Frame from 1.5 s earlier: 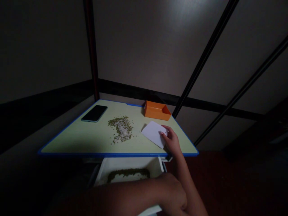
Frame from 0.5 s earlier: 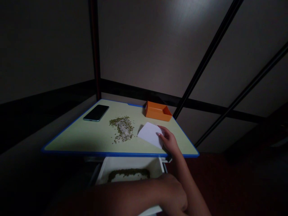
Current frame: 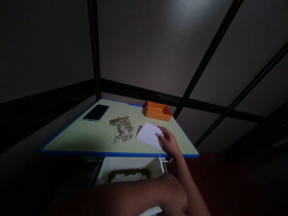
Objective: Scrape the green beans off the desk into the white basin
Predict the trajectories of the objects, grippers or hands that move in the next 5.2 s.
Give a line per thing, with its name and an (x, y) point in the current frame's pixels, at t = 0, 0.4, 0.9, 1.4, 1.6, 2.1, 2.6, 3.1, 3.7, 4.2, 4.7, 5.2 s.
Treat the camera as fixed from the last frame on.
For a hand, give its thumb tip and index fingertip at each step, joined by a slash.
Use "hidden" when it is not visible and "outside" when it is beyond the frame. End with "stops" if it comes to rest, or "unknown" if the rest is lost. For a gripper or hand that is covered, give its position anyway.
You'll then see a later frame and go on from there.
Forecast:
white plastic scraper: (150, 135) (151, 135) (153, 133) (149, 134) (150, 135) (149, 135) (150, 136) (150, 134) (148, 137) (146, 141) (144, 141) (147, 136)
right hand: (158, 134)/(157, 128) (158, 134)/(158, 128) (160, 133)/(160, 125) (158, 133)/(157, 126) (158, 133)/(157, 127) (157, 134)/(156, 127) (157, 134)/(157, 128) (157, 134)/(157, 126) (156, 136)/(154, 129) (153, 138)/(151, 130) (151, 138)/(149, 130) (156, 134)/(155, 127)

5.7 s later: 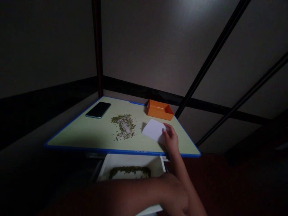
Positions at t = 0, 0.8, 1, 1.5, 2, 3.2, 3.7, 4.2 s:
white plastic scraper: (154, 131) (145, 135) (144, 138) (144, 140) (145, 140) (146, 141) (152, 132) (157, 128)
right hand: (163, 129)/(163, 125) (154, 134)/(153, 125) (153, 135)/(151, 127) (151, 137)/(150, 129) (152, 138)/(151, 129) (153, 138)/(152, 131) (160, 131)/(160, 125) (165, 129)/(165, 130)

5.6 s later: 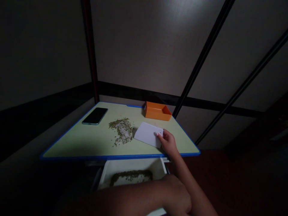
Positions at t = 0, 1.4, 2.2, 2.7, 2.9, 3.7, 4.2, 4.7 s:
right hand: (156, 134)/(157, 136) (154, 133)/(153, 133) (153, 133)/(155, 140) (157, 131)/(156, 137) (156, 131)/(154, 135) (159, 131)/(157, 138) (158, 133)/(159, 144) (154, 133)/(157, 144)

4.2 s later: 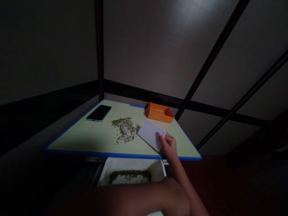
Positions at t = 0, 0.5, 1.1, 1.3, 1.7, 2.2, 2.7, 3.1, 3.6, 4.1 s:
white plastic scraper: (151, 135) (149, 135) (163, 129) (155, 130) (159, 131) (162, 134) (163, 138) (163, 139) (161, 133) (161, 134)
right hand: (159, 134)/(160, 146) (156, 134)/(158, 145) (170, 130)/(166, 139) (162, 130)/(162, 141) (165, 130)/(164, 139) (169, 133)/(167, 141) (170, 137)/(173, 148) (171, 136)/(171, 146) (167, 132)/(167, 142) (169, 133)/(168, 143)

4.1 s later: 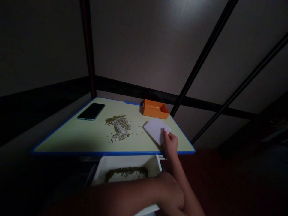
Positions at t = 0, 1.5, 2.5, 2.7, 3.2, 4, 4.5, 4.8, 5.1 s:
white plastic scraper: (157, 130) (161, 134) (160, 132) (159, 133) (160, 136) (154, 127) (146, 121) (146, 124) (146, 125)
right hand: (164, 129)/(163, 139) (169, 134)/(168, 143) (164, 130)/(164, 139) (164, 131)/(165, 140) (166, 134)/(164, 141) (159, 126)/(163, 135) (150, 120)/(157, 125) (150, 122)/(155, 126) (151, 124)/(156, 128)

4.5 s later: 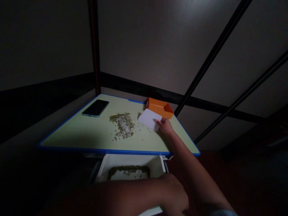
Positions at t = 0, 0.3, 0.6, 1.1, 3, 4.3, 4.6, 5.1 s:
white plastic scraper: (150, 120) (149, 122) (150, 124) (150, 129) (147, 135) (142, 114) (132, 120) (126, 121)
left hand: outside/(177, 215) outside/(177, 215) outside/(177, 215) outside outside outside/(172, 213) outside outside
right hand: (154, 118)/(160, 124) (154, 121)/(159, 125) (155, 124)/(160, 128) (157, 127)/(160, 133) (155, 132)/(159, 141) (148, 113)/(151, 112) (138, 118)/(141, 116) (133, 119)/(136, 120)

